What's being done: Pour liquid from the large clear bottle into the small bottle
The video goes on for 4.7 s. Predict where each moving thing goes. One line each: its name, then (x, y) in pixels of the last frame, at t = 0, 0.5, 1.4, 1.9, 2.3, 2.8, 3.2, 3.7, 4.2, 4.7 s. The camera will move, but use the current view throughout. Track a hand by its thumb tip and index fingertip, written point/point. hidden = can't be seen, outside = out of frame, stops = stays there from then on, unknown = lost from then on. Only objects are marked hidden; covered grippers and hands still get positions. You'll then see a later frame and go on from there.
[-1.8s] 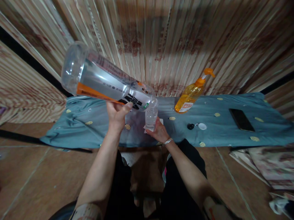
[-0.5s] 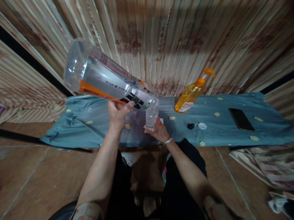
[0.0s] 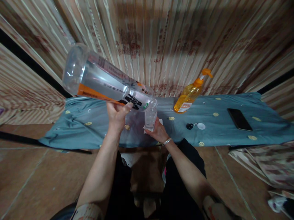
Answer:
large clear bottle with silver and orange label: (109, 81) (109, 80) (110, 81) (108, 78) (108, 76) (109, 75) (110, 74) (109, 73) (110, 72) (111, 71)
left hand: (130, 105)/(120, 90) (132, 105)/(122, 90) (131, 104)/(123, 90) (130, 103)/(121, 89) (130, 102)/(122, 90) (132, 101)/(121, 87) (132, 102)/(122, 86) (132, 102)/(122, 85) (134, 101)/(124, 84) (135, 100)/(125, 84)

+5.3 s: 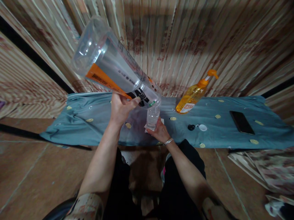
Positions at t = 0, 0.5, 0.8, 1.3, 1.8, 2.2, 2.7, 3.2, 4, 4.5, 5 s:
large clear bottle with silver and orange label: (117, 66) (117, 67) (118, 67) (119, 66) (119, 66) (119, 64) (120, 64) (121, 63) (122, 60) (122, 60) (124, 59)
white paper tissue: (162, 122) (161, 122) (162, 122) (162, 122) (149, 128) stops
left hand: (139, 100)/(130, 81) (141, 99)/(130, 78) (142, 99)/(132, 82) (142, 99)/(132, 80) (142, 99)/(133, 81) (142, 98)/(134, 81) (142, 99)/(135, 84) (145, 99)/(136, 83) (146, 99)/(136, 82) (148, 101)/(137, 84) (149, 97)/(139, 91)

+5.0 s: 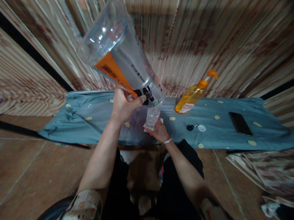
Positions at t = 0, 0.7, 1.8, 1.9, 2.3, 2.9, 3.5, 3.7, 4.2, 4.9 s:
large clear bottle with silver and orange label: (125, 56) (126, 59) (125, 60) (122, 65) (116, 83) (118, 99) (129, 103) (128, 104) (122, 104) (122, 102)
left hand: (149, 96)/(139, 89) (152, 98)/(139, 89) (151, 97)/(139, 88) (147, 97)/(136, 86) (132, 98)/(123, 93) (124, 103)/(128, 99) (121, 108)/(131, 103) (122, 109)/(131, 103) (117, 109)/(128, 103) (118, 111)/(128, 107)

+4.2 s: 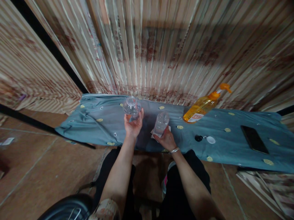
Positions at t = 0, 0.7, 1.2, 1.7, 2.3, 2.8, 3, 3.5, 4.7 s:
small clear bottle: (161, 123) (161, 124) (159, 122) (156, 124) (156, 125) (159, 123) (160, 124) (160, 127) (146, 124)
white paper tissue: (155, 133) (155, 133) (168, 129) (165, 132) (166, 131) (168, 128) (164, 125) (167, 123) (169, 133)
left hand: (127, 113)/(137, 108) (127, 115)/(137, 111) (162, 135)/(154, 117) (160, 133)/(154, 118) (161, 134)/(155, 119) (163, 131)/(158, 119) (164, 131)/(159, 120) (164, 134)/(160, 122) (151, 134)/(145, 121)
right hand: (154, 135)/(160, 122) (154, 134)/(160, 121) (154, 135)/(160, 119) (164, 131)/(168, 126) (164, 126)/(163, 128) (170, 122)/(166, 119) (164, 123)/(167, 114) (155, 112)/(156, 119) (174, 122)/(170, 125)

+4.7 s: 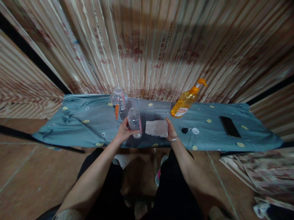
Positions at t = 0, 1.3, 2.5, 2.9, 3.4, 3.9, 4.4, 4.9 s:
small clear bottle: (135, 122) (144, 121) (150, 124) stops
white paper tissue: (157, 128) (150, 134) stops
black bottle cap: (185, 130) (184, 129) (147, 114) stops
left hand: (140, 131)/(134, 119) (148, 130)/(143, 117) (151, 134)/(147, 119) stops
right hand: (162, 118)/(159, 121) (181, 130)/(182, 122) (150, 119)/(152, 116) (152, 119)/(149, 116) (149, 118)/(150, 114) (151, 120)/(148, 114) (151, 119)/(149, 115) (150, 119)/(151, 115)

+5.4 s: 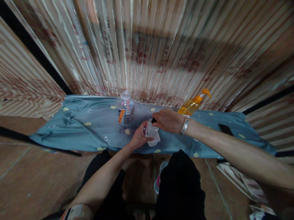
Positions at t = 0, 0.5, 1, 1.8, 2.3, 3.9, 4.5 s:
white paper tissue: (154, 140) (154, 138) (156, 132) (160, 128) (157, 134) (159, 131) (161, 128)
left hand: (154, 139)/(149, 123) (152, 138)/(147, 123) (152, 140)/(149, 123) (153, 137)/(151, 122) (152, 139)/(140, 116) (146, 136)/(149, 122) (151, 137)/(150, 123)
right hand: (153, 124)/(155, 119) (157, 129)/(160, 128) (157, 125)/(157, 125) (162, 120)/(156, 116) (155, 118)/(149, 122) (152, 139)/(162, 126) (159, 136)/(166, 121)

